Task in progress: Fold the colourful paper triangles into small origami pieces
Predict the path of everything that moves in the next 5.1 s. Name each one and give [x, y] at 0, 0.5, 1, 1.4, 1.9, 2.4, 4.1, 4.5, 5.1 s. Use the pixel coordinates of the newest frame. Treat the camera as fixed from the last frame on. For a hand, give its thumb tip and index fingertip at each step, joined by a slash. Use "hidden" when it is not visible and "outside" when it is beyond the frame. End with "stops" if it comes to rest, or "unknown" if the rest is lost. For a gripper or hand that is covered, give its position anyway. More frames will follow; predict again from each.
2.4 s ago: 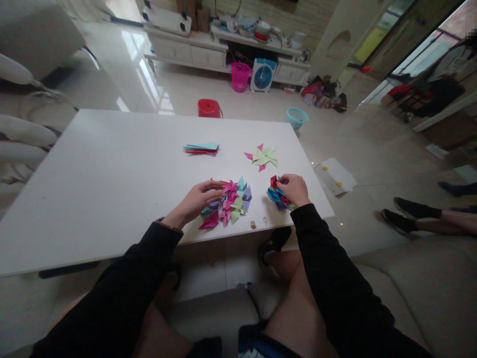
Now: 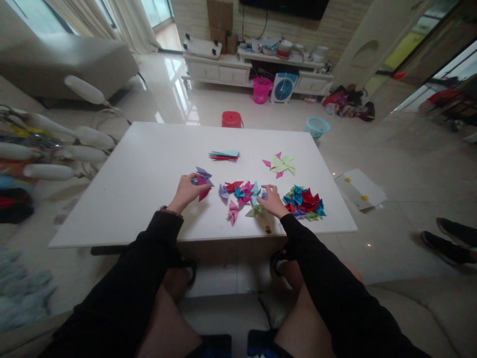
bunch of purple, teal and magenta origami cranes: [202, 183] [167, 179] [138, 176] stops
bunch of red and blue origami cranes: [304, 200] [304, 200] [304, 200] [304, 200] [295, 198] [297, 198] [126, 190] [131, 186] [131, 186]
right hand: [259, 199]/[261, 188] [263, 197]/[265, 185] [266, 194]/[268, 183] [317, 190]/[319, 184] [293, 200]/[302, 191] [299, 199]/[304, 190] [123, 198]/[108, 179] [147, 170]/[132, 158] [248, 202]/[251, 182]

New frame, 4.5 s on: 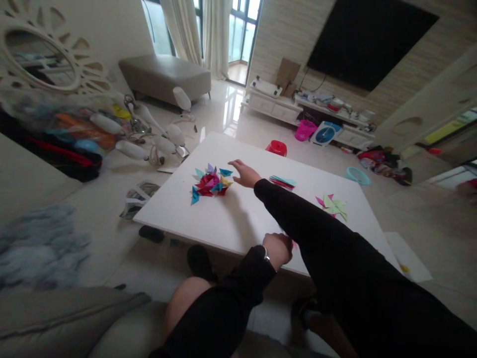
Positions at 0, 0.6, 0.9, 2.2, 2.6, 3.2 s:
bunch of pink, red and blue origami cranes: [302, 222] [301, 223] [290, 219] [220, 166] [216, 166] [216, 166]
right hand: [235, 178]/[228, 165] [308, 234]/[312, 216] [292, 231]/[294, 216] [221, 160]/[223, 155] [283, 198]/[281, 189] [357, 243]/[365, 241]

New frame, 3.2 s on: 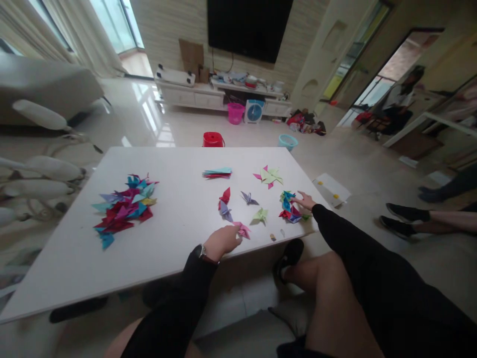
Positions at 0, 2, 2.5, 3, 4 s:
bunch of green and blue origami cranes: [289, 201] [132, 179] stops
bunch of lilac, red, pink and green origami cranes: [240, 211] [240, 211] [240, 211] [240, 211] [227, 204]
right hand: [290, 199]/[296, 194] [127, 188]/[122, 174] [219, 170]/[216, 165] [254, 223]/[255, 202] [223, 219]/[219, 197]

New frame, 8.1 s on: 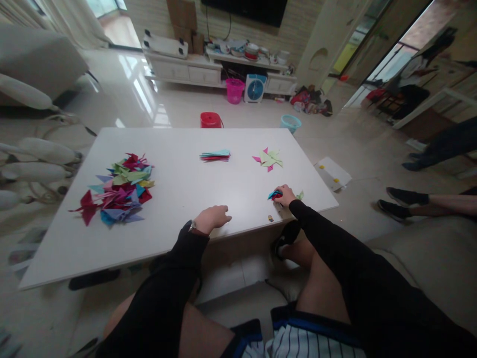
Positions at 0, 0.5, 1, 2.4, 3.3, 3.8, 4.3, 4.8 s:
small bunch of blue, red and green origami cranes: [277, 195] [301, 196] hidden [116, 175] hidden hidden hidden hidden
stack of paper triangles with light blue top: [215, 155] [215, 155] [215, 155] [215, 155] [209, 157] [224, 175] [247, 188] [251, 189]
left hand: [230, 217]/[227, 213] [230, 218]/[228, 213] [231, 217]/[228, 212] [229, 213]/[227, 216] [228, 213]/[228, 212] [231, 214]/[230, 208] [236, 187]/[234, 184] [243, 191]/[245, 188]
right hand: [275, 199]/[274, 192] [298, 197]/[300, 193] unknown

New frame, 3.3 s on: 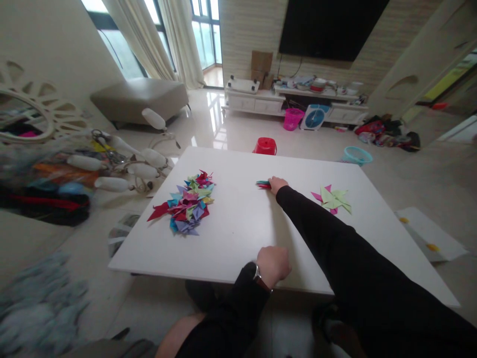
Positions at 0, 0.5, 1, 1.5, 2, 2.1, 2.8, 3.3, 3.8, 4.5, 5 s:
stack of paper triangles with light blue top: [265, 184] [279, 207] [314, 238] [326, 245] [321, 240] [322, 241] [323, 245] [338, 242] [327, 247] [328, 250] [333, 244]
bunch of pink paper triangles: hidden hidden hidden hidden hidden hidden [314, 240] [309, 239] [320, 249] [293, 235] hidden
left hand: [289, 265]/[286, 261] [291, 267]/[288, 256] [305, 237]/[297, 228] [314, 245]/[314, 240] [307, 241]/[312, 237] [314, 244]/[320, 241] [320, 239]/[314, 233] [309, 232]/[305, 229] [316, 236]/[315, 233] [292, 226]/[286, 218] unknown
right hand: [271, 187]/[269, 184] [286, 213]/[284, 207] [306, 235]/[307, 224] [316, 241]/[315, 229] [316, 236]/[318, 230] [313, 236]/[316, 230] [311, 237]/[311, 230] [324, 230]/[327, 225] [314, 232]/[309, 224] [317, 237]/[315, 227] [324, 233]/[321, 225]

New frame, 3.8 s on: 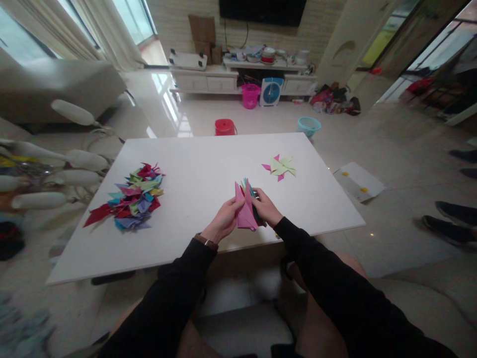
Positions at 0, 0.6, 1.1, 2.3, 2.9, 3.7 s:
stack of paper triangles with light blue top: [255, 206] [252, 207] [260, 203] [245, 206] [207, 208] [166, 210]
bunch of pink paper triangles: [244, 208] [223, 203] hidden [122, 190] stops
left hand: [247, 199]/[249, 197] [227, 196]/[224, 191] unknown
right hand: [247, 196]/[247, 191] [246, 199]/[249, 192] [254, 195]/[256, 189] [242, 198]/[247, 199] [242, 206]/[245, 203] [275, 183]/[276, 176]

